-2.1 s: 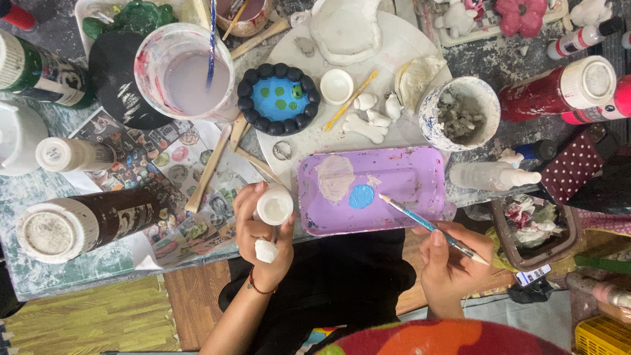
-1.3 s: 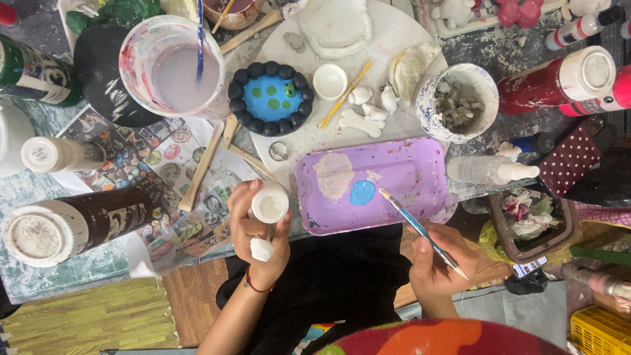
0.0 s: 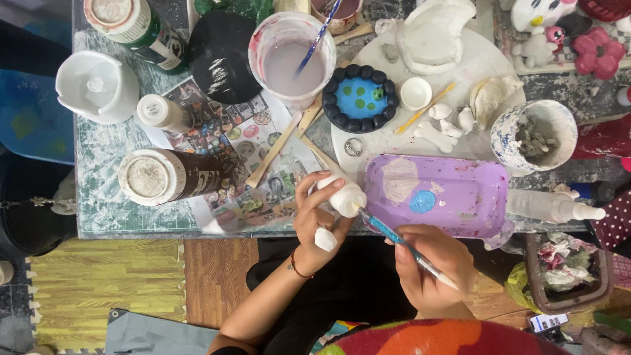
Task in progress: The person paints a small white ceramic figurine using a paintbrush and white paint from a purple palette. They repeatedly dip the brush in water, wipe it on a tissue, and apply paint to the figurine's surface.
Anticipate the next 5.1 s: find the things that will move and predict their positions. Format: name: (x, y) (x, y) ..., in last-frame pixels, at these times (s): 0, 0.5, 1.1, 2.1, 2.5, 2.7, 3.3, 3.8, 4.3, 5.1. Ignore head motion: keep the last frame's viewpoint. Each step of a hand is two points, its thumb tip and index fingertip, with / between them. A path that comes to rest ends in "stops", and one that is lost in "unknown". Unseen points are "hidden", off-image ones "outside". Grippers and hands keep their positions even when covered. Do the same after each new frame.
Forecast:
turquoise-handled paintbrush: (405, 247) (394, 236) (411, 244) (387, 237) (385, 238) (387, 237) (390, 230) (436, 231) (496, 244) (480, 246)
right hand: (400, 238)/(403, 238) (385, 230)/(400, 227) (415, 251)/(436, 242) (377, 234)/(397, 225) (373, 233)/(391, 223) (375, 231)/(390, 224) (380, 220)/(396, 217) (456, 229)/(465, 225) (506, 254)/(522, 256) (480, 251)/(505, 254)

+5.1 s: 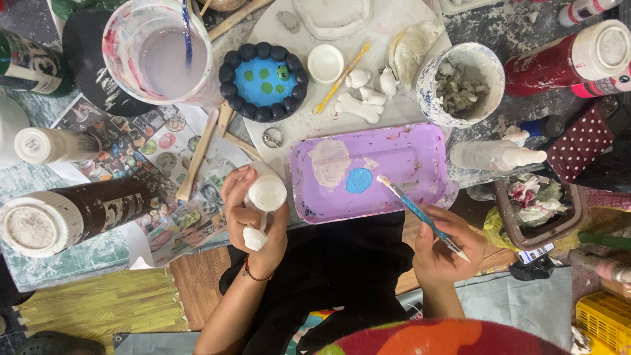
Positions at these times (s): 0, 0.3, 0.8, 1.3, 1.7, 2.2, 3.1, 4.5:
turquoise-handled paintbrush: (423, 218) (422, 219) (424, 217) (427, 215) (440, 212) (439, 207) (328, 43) (245, 145)
small white paint bottle: (266, 193) (267, 193) (267, 194) (267, 194) (266, 193) (263, 189) (239, 175) (252, 209)
white bottle cap: (325, 63) (325, 63) (325, 63) (325, 63) (325, 63) (325, 63) (326, 68) (292, 150)
small crumpled white tissue: (254, 238) (255, 238) (255, 239) (256, 239) (254, 239) (251, 236) (217, 218) (204, 223)
left hand: (285, 193)/(258, 213) (285, 192)/(260, 213) (284, 193)/(258, 215) (286, 193)/(258, 216) (283, 192)/(258, 216) (280, 193)/(256, 214) (260, 186)/(219, 206) (252, 227)/(221, 219)
right hand: (424, 224)/(448, 222) (422, 224)/(445, 223) (424, 221)/(446, 222) (425, 221)/(446, 223) (453, 225)/(468, 223) (443, 227)/(466, 227) (315, 105)/(345, 57) (261, 211)/(281, 151)

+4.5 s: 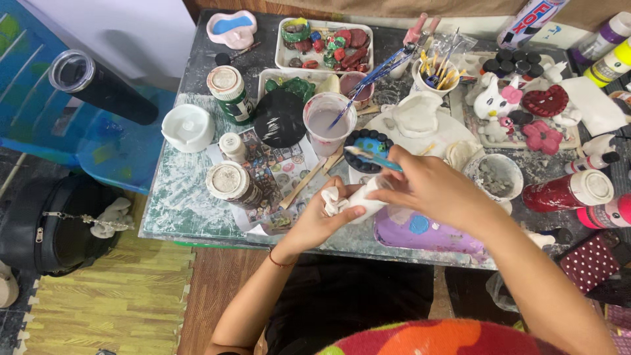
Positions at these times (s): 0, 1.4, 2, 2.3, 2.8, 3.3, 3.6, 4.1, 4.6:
turquoise-handled paintbrush: (380, 161) (412, 104) (371, 133) (349, 142) (371, 114) (357, 114) (332, 81) (289, 28) (272, 59)
small white paint bottle: (365, 200) (332, 170) (345, 178) (346, 189) (330, 166) (327, 165) (301, 132) (251, 99) (201, 157)
white bottle cap: (382, 185) (370, 173) (360, 174) (358, 190) (324, 163) (323, 161) (293, 124) (245, 87) (192, 154)
small crumpled white tissue: (332, 201) (283, 186) (300, 186) (300, 191) (285, 185) (280, 181) (258, 166) (215, 130) (181, 173)
left hand: (362, 211)/(341, 203) (318, 191)/(291, 186) (333, 199)/(313, 191) (331, 210)/(313, 197) (319, 187)/(294, 188) (314, 183)/(289, 186) (293, 157)/(266, 161) (247, 120)/(217, 98) (200, 163)/(180, 157)
right hand: (375, 198)/(395, 170) (376, 188)/(394, 144) (357, 197)/(345, 143) (351, 207)/(330, 133) (329, 169)/(350, 133) (315, 179)/(332, 119) (286, 145)/(297, 75) (244, 91)/(262, 37) (270, 86)/(265, 97)

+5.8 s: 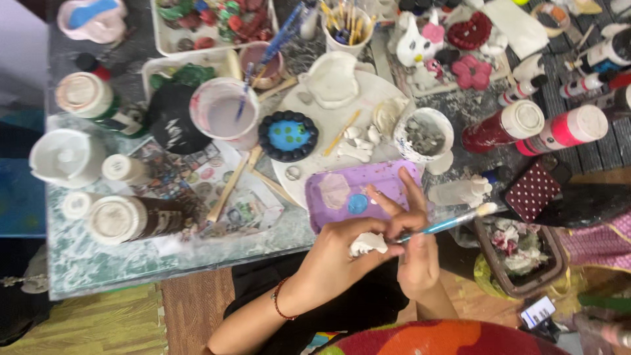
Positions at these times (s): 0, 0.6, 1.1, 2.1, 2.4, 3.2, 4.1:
turquoise-handled paintbrush: (441, 226) (361, 174) (361, 176) (359, 177) (358, 177) (356, 181) (464, 243)
small crumpled white tissue: (367, 244) (323, 216) (327, 216) (325, 216) (324, 215) (324, 225) (300, 216)
purple palette tray: (363, 195) (363, 195) (363, 195) (363, 195) (363, 195) (363, 195) (374, 209)
left hand: (391, 253)/(387, 229) (340, 206)/(333, 194) (342, 210)/(335, 199) (340, 211)/(332, 198) (339, 210)/(331, 198) (339, 214)/(329, 204) (317, 213)/(307, 196)
right hand: (423, 231)/(391, 231) (436, 232)/(448, 232) (419, 220)/(433, 224) (408, 220)/(424, 226) (408, 220)/(422, 226) (418, 237)/(439, 246) (460, 241)/(462, 235)

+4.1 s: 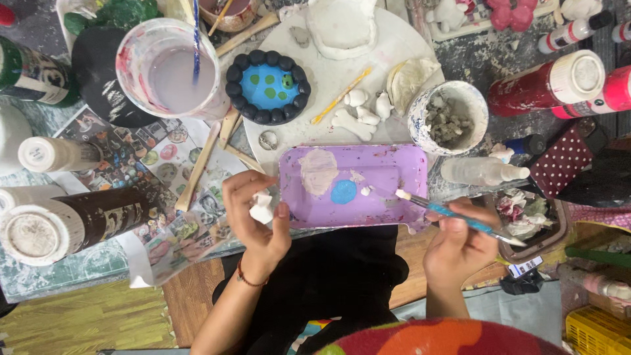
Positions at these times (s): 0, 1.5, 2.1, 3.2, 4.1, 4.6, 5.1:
turquoise-handled paintbrush: (459, 217) (415, 218) (400, 218) (273, 170) outside outside outside
small crumpled white tissue: (262, 207) (238, 157) hidden hidden hidden hidden hidden
purple palette tray: (353, 186) (355, 172) stops
left hand: (284, 200)/(269, 181) (238, 181)/(228, 170) (209, 182)/(215, 137) (271, 184)/(262, 162) outside outside outside
right hand: (455, 215)/(457, 206) (410, 219)/(430, 213) (392, 219)/(413, 213) (278, 201)/(285, 179) outside outside outside

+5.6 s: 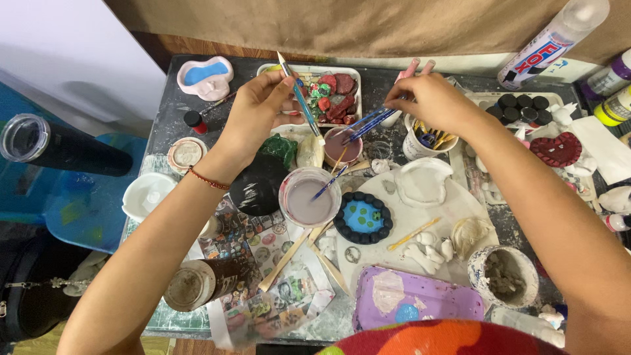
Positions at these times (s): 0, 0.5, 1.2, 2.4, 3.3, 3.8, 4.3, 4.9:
turquoise-handled paintbrush: (301, 98) (302, 97) (306, 102) (306, 102) (297, 112) (295, 109) (295, 110) (293, 114)
bunch of thin dark blue paintbrushes: (371, 121) (364, 131) (363, 130) (368, 125) (361, 128) (359, 131) (367, 123) (353, 134)
left hand: (288, 80)/(298, 82) (289, 80)/(299, 83) (295, 82)/(303, 86) (291, 82)/(296, 85) (282, 95)/(291, 98) stops
right hand: (389, 107)/(391, 102) (381, 122)/(382, 115) (379, 114)/(381, 115) (399, 115)/(403, 108) (392, 125)/(383, 106) (386, 117)/(388, 112) (399, 114)/(397, 109) (372, 121)/(366, 110)

